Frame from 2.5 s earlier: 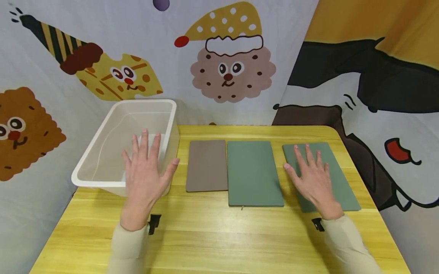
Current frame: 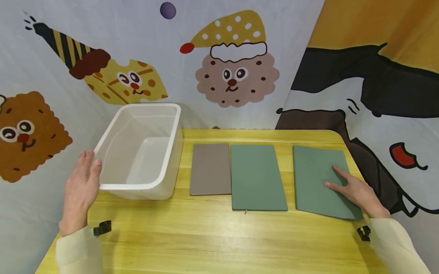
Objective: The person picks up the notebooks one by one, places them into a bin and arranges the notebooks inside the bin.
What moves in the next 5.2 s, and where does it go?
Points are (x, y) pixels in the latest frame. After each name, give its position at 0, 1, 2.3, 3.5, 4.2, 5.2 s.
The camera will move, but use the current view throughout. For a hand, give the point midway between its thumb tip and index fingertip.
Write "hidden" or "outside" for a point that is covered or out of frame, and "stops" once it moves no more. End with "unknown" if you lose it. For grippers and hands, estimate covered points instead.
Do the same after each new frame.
green notebook: (324, 181) (328, 177) (294, 164) (232, 157) (190, 148) (160, 143)
right hand: (335, 174) (349, 168) (319, 156) (257, 143) (214, 132) (179, 127)

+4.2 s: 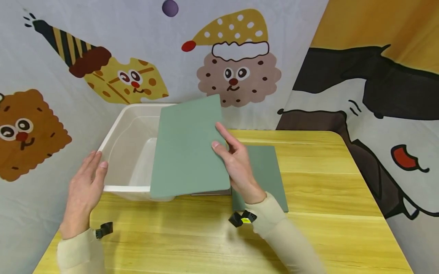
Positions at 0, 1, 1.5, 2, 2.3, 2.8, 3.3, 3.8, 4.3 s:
green notebook: (191, 148) (159, 143) (153, 142) (149, 148) (147, 150) (160, 162) stops
left hand: (99, 158) (98, 155) (100, 154) (105, 155) stops
right hand: (215, 133) (180, 126) (172, 124) (157, 132) (153, 136) (166, 141) (214, 150) (263, 159) (269, 168)

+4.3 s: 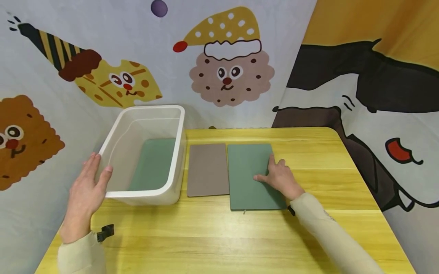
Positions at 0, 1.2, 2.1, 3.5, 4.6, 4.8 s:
green notebook with ribbon bookmark: (254, 177) (256, 173) (251, 164) (187, 146) (144, 146) (142, 147)
right hand: (266, 166) (270, 156) (272, 145) (214, 121) (157, 123) (152, 126)

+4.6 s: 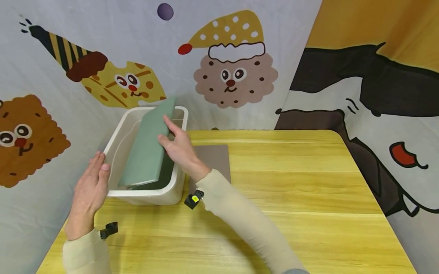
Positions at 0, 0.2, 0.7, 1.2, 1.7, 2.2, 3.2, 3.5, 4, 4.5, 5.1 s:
green notebook with ribbon bookmark: (148, 146) (145, 148) (160, 165) stops
small gray-brown notebook: (214, 162) (214, 162) (214, 162) (214, 162) (214, 162) (210, 170) (209, 171) (206, 168) (206, 167) (211, 167) (222, 158)
right hand: (161, 124) (156, 126) (168, 132) (213, 144) (223, 160) (221, 164) (222, 158) (217, 156) (213, 159) (218, 158) (228, 152)

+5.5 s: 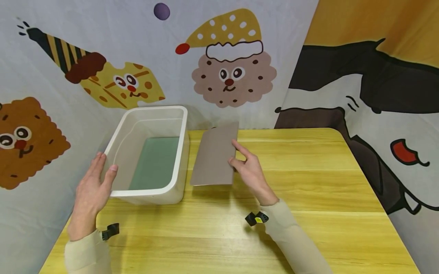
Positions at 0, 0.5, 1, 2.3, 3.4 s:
small gray-brown notebook: (215, 155) (215, 147) (210, 144) (157, 141) (146, 149)
right hand: (232, 148) (235, 142) (232, 137) (179, 130) (160, 136)

